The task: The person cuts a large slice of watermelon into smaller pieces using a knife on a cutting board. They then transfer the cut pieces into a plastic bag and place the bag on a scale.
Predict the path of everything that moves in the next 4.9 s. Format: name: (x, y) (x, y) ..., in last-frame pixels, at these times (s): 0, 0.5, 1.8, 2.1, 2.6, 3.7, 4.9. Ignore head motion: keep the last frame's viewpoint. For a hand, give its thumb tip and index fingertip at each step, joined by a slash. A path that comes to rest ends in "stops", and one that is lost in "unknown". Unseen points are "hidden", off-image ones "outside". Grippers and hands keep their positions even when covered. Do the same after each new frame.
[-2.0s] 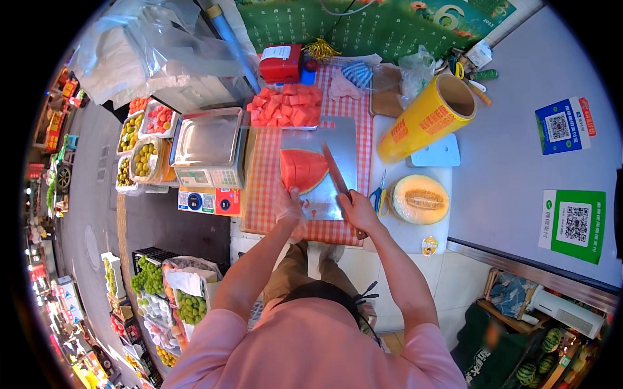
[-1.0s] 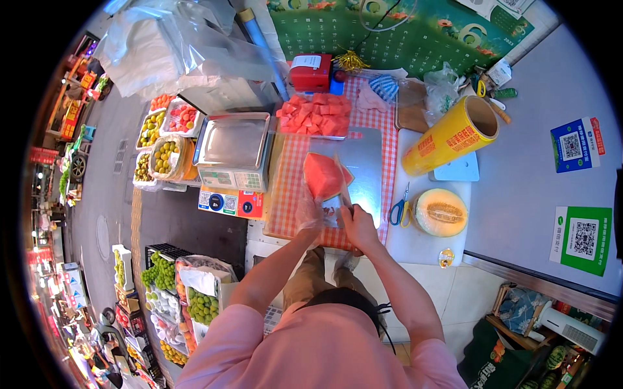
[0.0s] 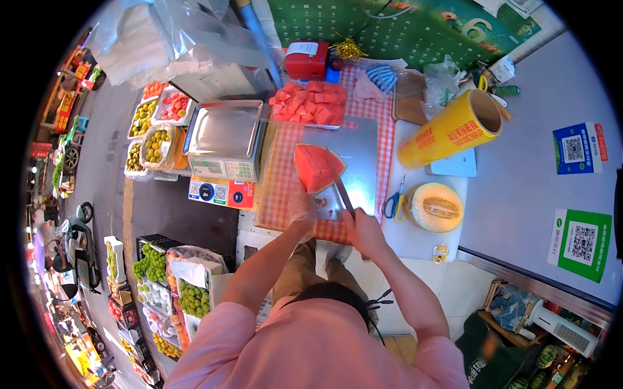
kitchen knife with wooden handle: (345, 197) (332, 209) (351, 181) (350, 179) (340, 189) (336, 205) (316, 85)
watermelon wedge with rind: (317, 167) (319, 169) (315, 170) (316, 169) (318, 169) (319, 165) (284, 90)
left hand: (310, 188)/(301, 177) (312, 188)/(301, 175) (308, 191)/(294, 177) (308, 193)/(294, 173) (307, 191)/(296, 174) (317, 189)/(315, 179) (261, 104)/(259, 97)
right hand: (344, 214)/(352, 221) (334, 225)/(339, 231) (352, 197)/(355, 200) (351, 196)/(354, 200) (336, 203)/(338, 210) (337, 209)/(335, 218) (325, 96)/(330, 101)

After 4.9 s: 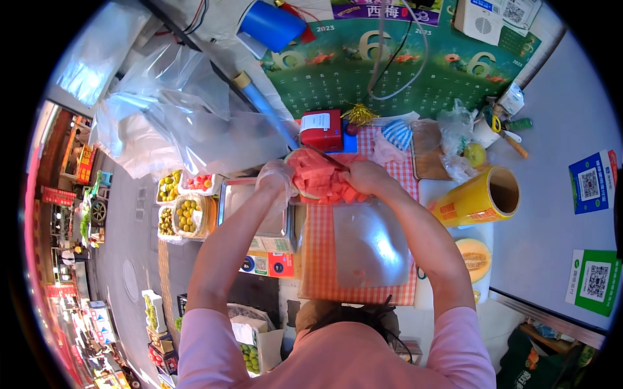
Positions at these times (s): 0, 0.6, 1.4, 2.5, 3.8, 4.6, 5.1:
kitchen knife with wooden handle: (336, 163) (336, 162) (336, 175) (310, 214) (313, 212) (316, 219) (324, 222)
watermelon wedge with rind: (306, 169) (288, 168) (283, 178) (272, 187) (282, 191) (277, 203) (271, 205)
left hand: (286, 188)/(283, 180) (275, 174)/(272, 172) (269, 175)/(266, 178) (259, 197)/(257, 193) (263, 191)/(265, 191) (262, 201)/(263, 201) (255, 206)/(259, 205)
right hand: (347, 175)/(352, 177) (358, 172)/(356, 168) (361, 187)/(357, 174) (311, 225)/(321, 235) (311, 221)/(323, 231) (316, 229)/(329, 231) (331, 234)/(342, 234)

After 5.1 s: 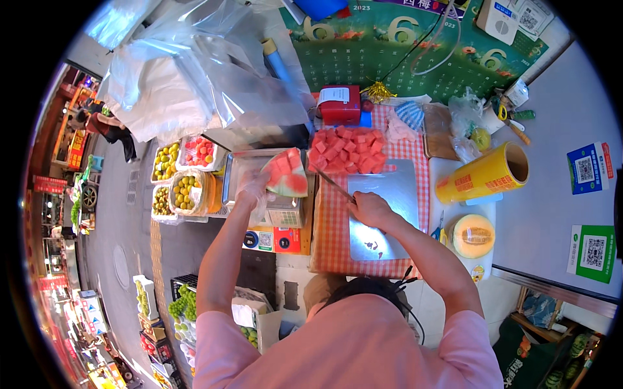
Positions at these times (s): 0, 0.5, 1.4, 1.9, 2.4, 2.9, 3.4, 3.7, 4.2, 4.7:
kitchen knife with wooden handle: (342, 192) (343, 184) (398, 233) (395, 240) (379, 246) (380, 246) (385, 247) (389, 244) (354, 169) (372, 187)
watermelon wedge with rind: (286, 173) (296, 182) (349, 215) (350, 214) (348, 213) (355, 216) stops
left hand: (270, 174)/(273, 173) (277, 185)/(281, 180) (340, 231)/(336, 236) (338, 226)/(335, 225) (336, 227)/(334, 227) (365, 233)/(350, 215) (371, 230)/(358, 209) (378, 225)/(365, 205) (341, 138)/(331, 125) (334, 124)/(325, 125)
right hand: (349, 203)/(358, 204) (347, 197)/(356, 205) (407, 243)/(411, 247) (404, 247)/(405, 255) (386, 253)/(386, 262) (386, 254)/(389, 257) (392, 259)/(397, 255) (399, 260)/(405, 260) (359, 179)/(364, 191) (379, 197)/(383, 209)

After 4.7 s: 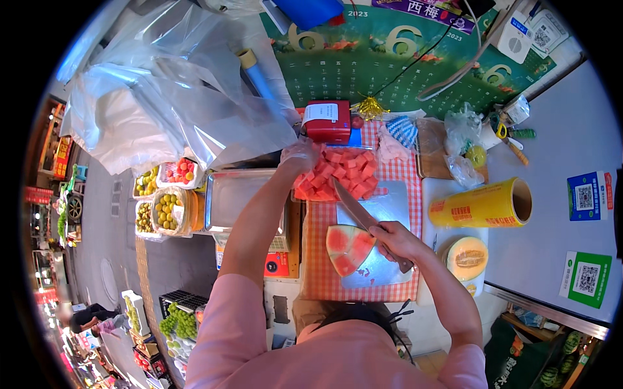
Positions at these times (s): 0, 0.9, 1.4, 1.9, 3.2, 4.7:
kitchen knife with wooden handle: (363, 217) (409, 254) (407, 266) (393, 277) (380, 275) (363, 271)
watermelon wedge with rind: (349, 248) (352, 245) (352, 247) (344, 322) (346, 310) hidden
left hand: (320, 145)/(310, 144) (335, 253)/(336, 254) (326, 252)/(322, 247) (327, 320)/(323, 316) (338, 307)/(334, 307) (351, 380)/(357, 377)
right hand: (371, 229)/(376, 240) (414, 269)/(418, 273) (411, 281)/(416, 277) (406, 284)/(407, 278) (388, 283)/(390, 276) (380, 280)/(382, 272)

